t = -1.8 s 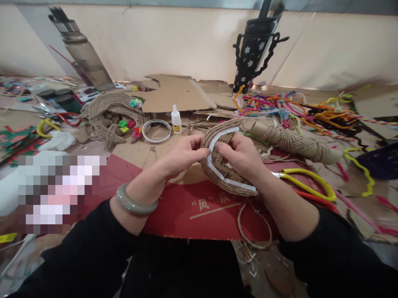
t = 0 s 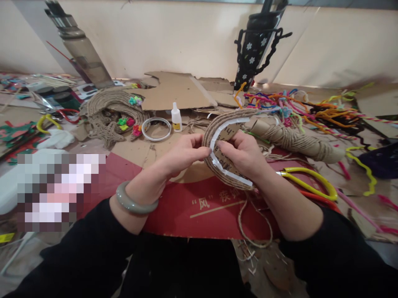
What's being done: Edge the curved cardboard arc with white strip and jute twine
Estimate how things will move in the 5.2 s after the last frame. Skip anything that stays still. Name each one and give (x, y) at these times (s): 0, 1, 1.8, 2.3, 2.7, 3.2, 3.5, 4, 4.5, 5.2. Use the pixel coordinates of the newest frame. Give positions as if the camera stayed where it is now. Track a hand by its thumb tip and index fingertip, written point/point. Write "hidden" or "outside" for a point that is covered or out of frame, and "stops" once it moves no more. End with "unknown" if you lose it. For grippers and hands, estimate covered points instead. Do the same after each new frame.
twine-edged cardboard arc with white strip: (213, 140) (216, 123) (220, 114) (219, 114) (220, 113) (222, 110) (222, 110) (223, 112) (220, 109) (217, 103)
left hand: (215, 154)/(215, 150) (213, 149)/(213, 147) (217, 151)/(215, 148) (217, 151)/(214, 147) (214, 151)/(212, 148) (216, 149)/(214, 148) (214, 150)/(213, 148) (213, 152)/(212, 149) (210, 148)/(209, 148) (209, 144)/(206, 144)
right hand: (216, 144)/(213, 145) (217, 143)/(222, 149) (217, 141)/(221, 148) (217, 142)/(222, 149) (212, 150)/(214, 151) (215, 148)/(217, 152) (214, 148)/(215, 153) (213, 149)/(216, 154) (211, 151)/(213, 157) (214, 151)/(217, 159)

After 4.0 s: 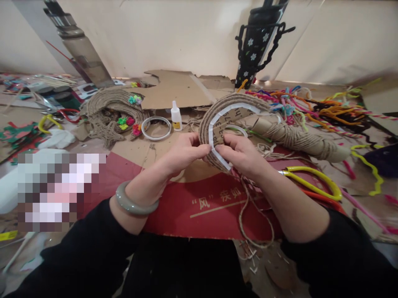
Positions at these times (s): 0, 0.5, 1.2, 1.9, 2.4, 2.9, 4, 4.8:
twine-edged cardboard arc with white strip: (224, 110) (220, 107) (217, 101) (228, 107) (230, 105) (220, 114) (209, 144) (199, 160)
left hand: (213, 151)/(212, 149) (210, 148)/(210, 147) (209, 143)/(206, 143) (217, 148)/(216, 144) (214, 143)/(216, 142) (213, 137)/(209, 139) (214, 141)/(209, 143) (212, 141)/(206, 144)

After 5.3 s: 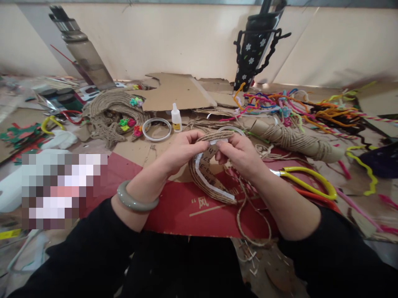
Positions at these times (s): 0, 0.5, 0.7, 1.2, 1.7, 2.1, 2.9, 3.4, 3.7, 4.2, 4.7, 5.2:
twine-edged cardboard arc with white strip: (198, 163) (197, 165) (197, 165) (197, 166) (197, 169) (196, 166) (191, 174) (191, 173) (191, 174) (193, 167) (193, 170) (194, 162)
right hand: (213, 143)/(218, 154) (215, 142)/(218, 148) (216, 143)/(218, 147) (217, 137)/(220, 142) (215, 139)/(220, 143) (221, 131)/(223, 143) (211, 139)/(215, 145) (218, 130)/(217, 146) (217, 130)/(219, 149) (219, 129)/(223, 146) (213, 138)/(218, 145) (219, 132)/(221, 140)

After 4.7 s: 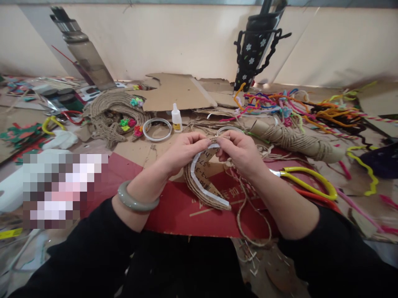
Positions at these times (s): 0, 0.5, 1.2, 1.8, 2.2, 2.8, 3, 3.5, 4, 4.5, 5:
twine-edged cardboard arc with white strip: (193, 170) (194, 162) (195, 155) (199, 152) (203, 147) (206, 146) (209, 151) (212, 148) (214, 147) stops
left hand: (216, 141)/(209, 147) (211, 137)/(206, 144) (211, 135)/(206, 143) (210, 139)/(204, 147) (210, 137)/(205, 146) (209, 137)/(203, 146) (212, 141)/(206, 150) (212, 139)/(205, 148) (213, 138)/(204, 149) (213, 137)/(202, 147) (208, 137)/(203, 146)
right hand: (213, 138)/(218, 145) (219, 132)/(222, 140) (218, 133)/(222, 138) (220, 136)/(221, 142) (219, 137)/(224, 145) (218, 138)/(221, 145) (215, 142)/(217, 148) (215, 139)/(218, 147) (216, 139)/(217, 144) (219, 137)/(221, 144) (220, 137)/(220, 144)

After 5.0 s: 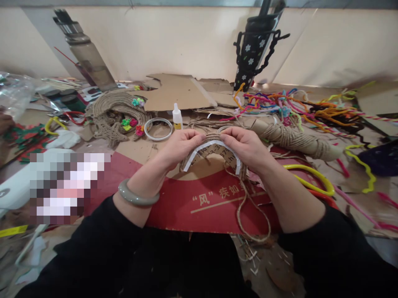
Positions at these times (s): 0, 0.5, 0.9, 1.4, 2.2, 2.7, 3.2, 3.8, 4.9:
left hand: (209, 136)/(203, 145) (212, 142)/(211, 139) (211, 143)/(211, 140) (212, 144)/(212, 140) (211, 140)/(208, 139) (210, 142)/(210, 143) (212, 145)/(211, 142) (208, 143)/(208, 140) (209, 144)/(208, 142)
right hand: (220, 136)/(220, 142) (217, 140)/(214, 136) (216, 141)/(211, 140) (215, 143)/(209, 143) (218, 139)/(211, 137) (218, 142)/(210, 142) (215, 143)/(209, 142) (219, 139)/(214, 135) (219, 139)/(213, 137)

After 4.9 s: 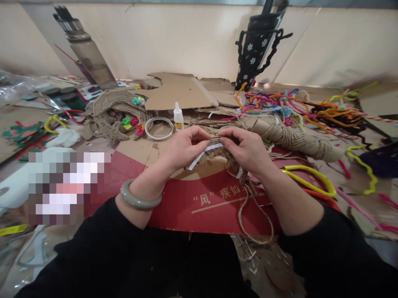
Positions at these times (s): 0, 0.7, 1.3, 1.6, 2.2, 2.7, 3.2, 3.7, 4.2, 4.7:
twine-edged cardboard arc with white strip: (223, 149) (223, 151) (225, 153) (225, 155) (225, 156) (226, 152) (229, 150) (229, 152) (232, 149) (234, 149)
left hand: (210, 143)/(209, 141) (215, 143)/(213, 143) (212, 143)/(212, 146) (214, 143)/(213, 147) (212, 142)/(214, 144) (211, 143)/(211, 145) (213, 142)/(209, 146) (213, 141)/(209, 149) (210, 139)/(208, 147) (212, 139)/(212, 132)
right hand: (221, 138)/(215, 137) (220, 140)/(214, 140) (220, 141)/(214, 144) (220, 143)/(216, 146) (217, 145)/(212, 144) (219, 141)/(216, 138) (224, 137)/(220, 137) (221, 140)/(217, 138) (226, 133)/(220, 132) (228, 133)/(222, 132)

